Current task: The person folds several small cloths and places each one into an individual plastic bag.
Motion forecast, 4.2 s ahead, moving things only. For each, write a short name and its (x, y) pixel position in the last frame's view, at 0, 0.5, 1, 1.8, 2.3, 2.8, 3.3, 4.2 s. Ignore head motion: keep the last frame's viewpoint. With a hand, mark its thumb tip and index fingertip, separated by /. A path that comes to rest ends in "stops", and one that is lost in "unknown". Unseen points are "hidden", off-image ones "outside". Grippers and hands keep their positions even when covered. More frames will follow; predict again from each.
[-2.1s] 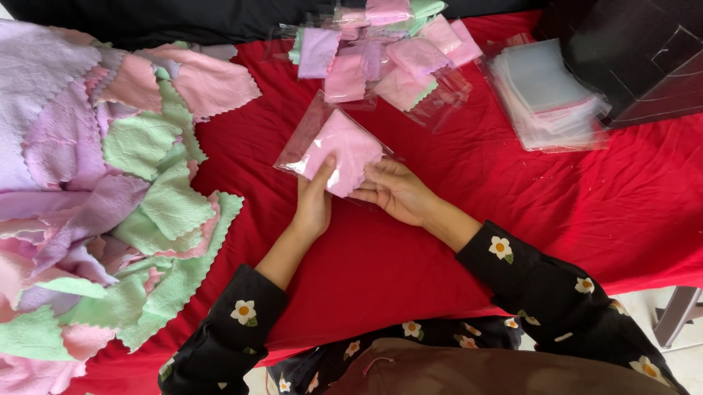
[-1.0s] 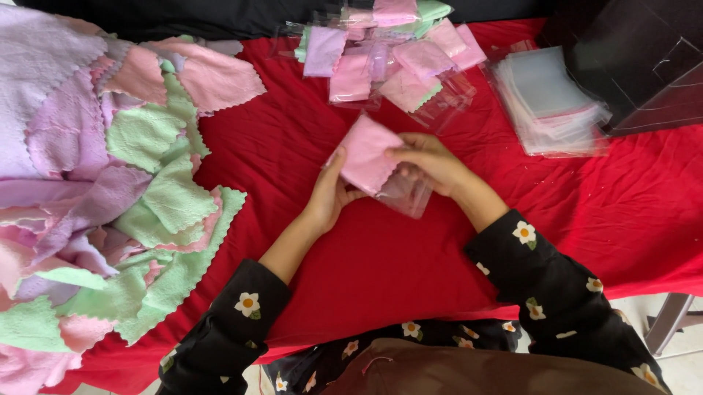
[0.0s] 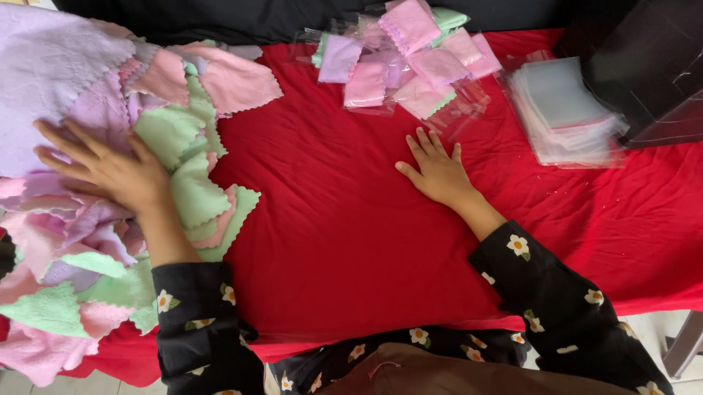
lavender and green cloth: (53, 79) (66, 85) (367, 171) (360, 168) (361, 166) (361, 162) (371, 175) (393, 175)
left hand: (130, 128)/(62, 116) (117, 128)/(96, 104) (380, 200)/(394, 186) (312, 166)/(286, 141) (310, 166)/(300, 141) (305, 154)/(298, 128) (317, 197)/(304, 156) (358, 169)/(357, 149)
right hand: (398, 164)/(410, 137) (399, 164)/(409, 138) (378, 196)/(381, 151) (415, 159)/(416, 141) (404, 156)/(397, 141) (417, 160)/(418, 125) (430, 194)/(431, 142) (363, 195)/(367, 152)

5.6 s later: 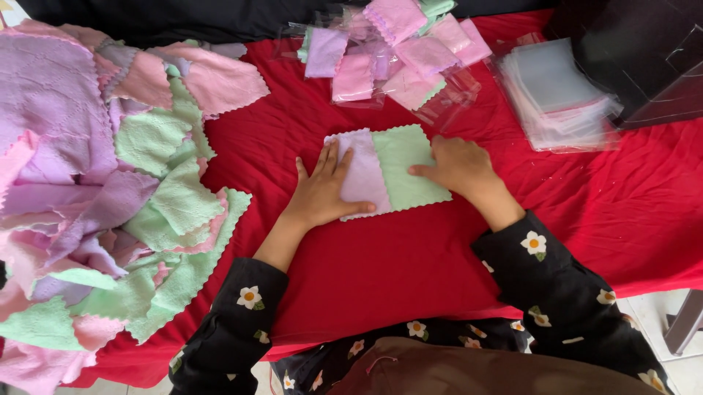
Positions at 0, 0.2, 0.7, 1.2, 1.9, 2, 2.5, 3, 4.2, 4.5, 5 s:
lavender and green cloth: (384, 170) (384, 170) (362, 171) (354, 166) (352, 173) (352, 171) (347, 155) (365, 174) (375, 170) (369, 164) (371, 164)
left hand: (375, 207)/(350, 151) (376, 199)/(354, 152) (354, 161)/(355, 132) (323, 143)/(338, 143) (324, 182)/(340, 179) (325, 194)/(342, 189) (332, 169)/(335, 162) (354, 179)/(346, 159) (372, 169)/(375, 153) (383, 187)/(389, 163) (386, 189)/(390, 162)
right hand: (407, 170)/(433, 160) (415, 185)/(442, 174) (368, 179)/(369, 165) (345, 206)/(340, 206) (374, 171)/(354, 172) (375, 169)/(357, 174) (372, 188)/(358, 158) (378, 156)/(376, 161) (377, 150)/(379, 147) (405, 131)/(406, 130) (534, 102)/(551, 88)

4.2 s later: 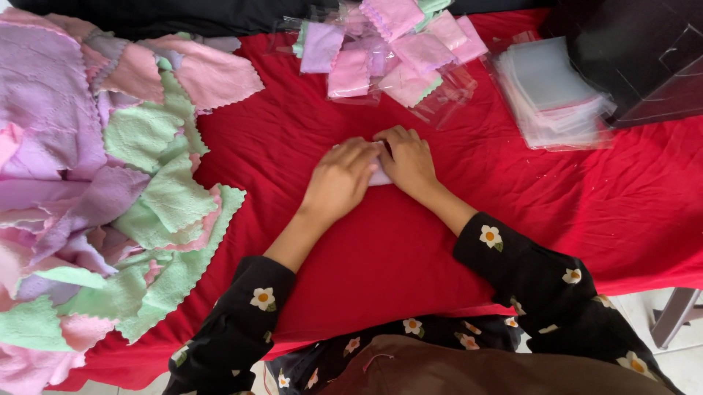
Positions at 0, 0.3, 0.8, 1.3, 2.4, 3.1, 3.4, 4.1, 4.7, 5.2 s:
lavender and green cloth: (375, 167) (369, 161) (371, 160) (369, 161) (358, 167) (381, 185) (375, 154) (362, 159) (384, 144) (389, 131)
clear plastic bag: (549, 76) (549, 76) (549, 76) (523, 37) (308, 127) (307, 130) (310, 133) (311, 138) (326, 129) (340, 135)
left hand: (372, 165)/(375, 149) (383, 183)/(389, 160) (386, 185)/(390, 159) (387, 186)/(390, 159) (313, 131)/(317, 127) (311, 132)/(312, 124) (313, 131)/(316, 126) (322, 135)/(324, 127) (338, 145)/(341, 122) (346, 153)/(342, 127)
right hand: (377, 146)/(378, 143) (405, 128)/(406, 126) (533, 100)/(550, 87) (497, 78)/(524, 50) (362, 162)/(362, 135) (382, 186)/(382, 177) (382, 153)/(381, 137) (374, 156)/(370, 143) (389, 132)/(386, 137) (384, 142)/(416, 89)

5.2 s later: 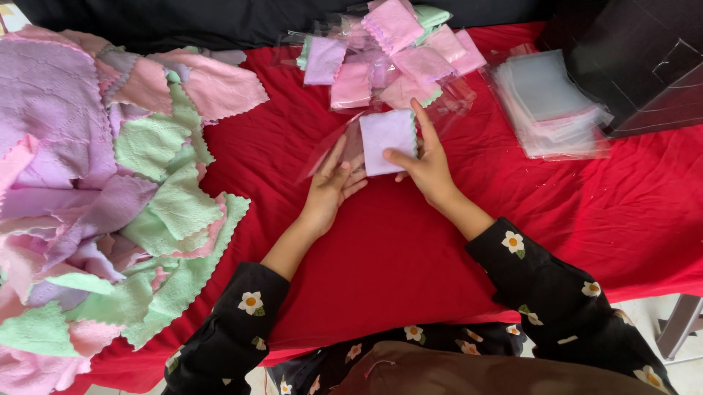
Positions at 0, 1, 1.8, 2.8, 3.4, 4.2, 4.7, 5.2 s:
lavender and green cloth: (388, 142) (391, 138) (375, 155) (371, 175) (369, 188) (361, 164) (354, 166) (354, 164)
clear plastic bag: (341, 146) (342, 150) (331, 153) (319, 163) (324, 162) (321, 143) (321, 143) (316, 133)
left hand: (346, 163)/(342, 138) (361, 169)/(355, 143) (358, 162)/(346, 132) (365, 184)/(359, 139) (371, 198)/(373, 150) (359, 168)/(355, 148) (349, 158)/(341, 137) (347, 154)/(352, 151)
right hand: (384, 153)/(414, 101) (388, 148)/(416, 116) (387, 148)/(384, 137) (376, 159)/(370, 156) (371, 165)/(367, 178) (365, 170)/(361, 170) (371, 163)/(356, 169) (368, 170)/(355, 165)

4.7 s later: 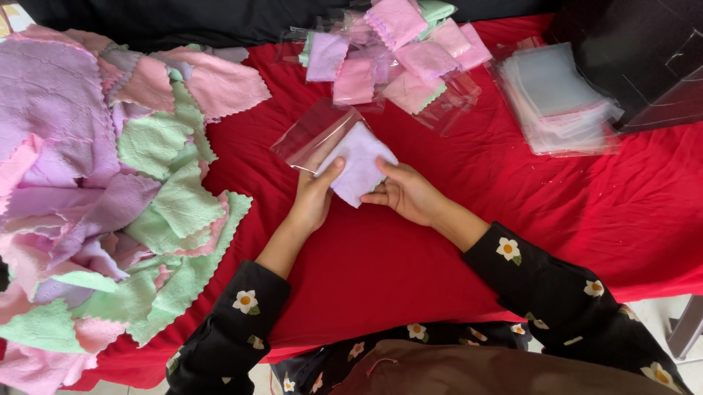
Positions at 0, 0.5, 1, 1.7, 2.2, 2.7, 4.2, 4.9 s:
lavender and green cloth: (357, 163) (356, 161) (368, 158) (354, 164) (345, 160) (349, 156) (388, 151) (478, 49)
clear plastic bag: (324, 140) (318, 131) (322, 134) (317, 131) (311, 128) (328, 135) (395, 175) (481, 44)
left hand: (351, 155)/(344, 134) (349, 151)/(356, 148) (358, 155)/(359, 150) (356, 167)/(356, 140) (338, 151)/(339, 134) (343, 154)/(345, 139) (360, 157)/(363, 151) (323, 140)/(310, 119)
right hand: (374, 160)/(360, 166) (371, 167)/(359, 162) (355, 180)/(371, 154) (378, 160)/(353, 169) (370, 169)/(355, 170) (373, 165)/(359, 165) (403, 141)/(402, 137) (377, 174)/(385, 148)

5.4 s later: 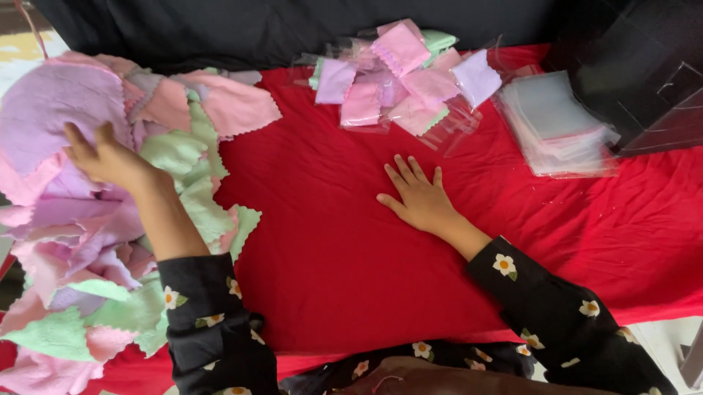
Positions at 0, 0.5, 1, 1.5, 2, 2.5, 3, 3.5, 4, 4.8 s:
purple and pink cloth: (66, 112) (72, 107) (374, 140) (359, 201) (362, 192) (359, 215) (380, 217) (382, 215) (380, 217) (357, 209)
left hand: (107, 134)/(63, 134) (159, 127)/(123, 113) (308, 128)/(296, 117) (285, 192)/(296, 168) (307, 208)/(290, 173) (306, 237)/(296, 193) (339, 189)/(343, 171) (365, 211)/(355, 187) (374, 219)/(358, 189) (337, 174)/(355, 176)

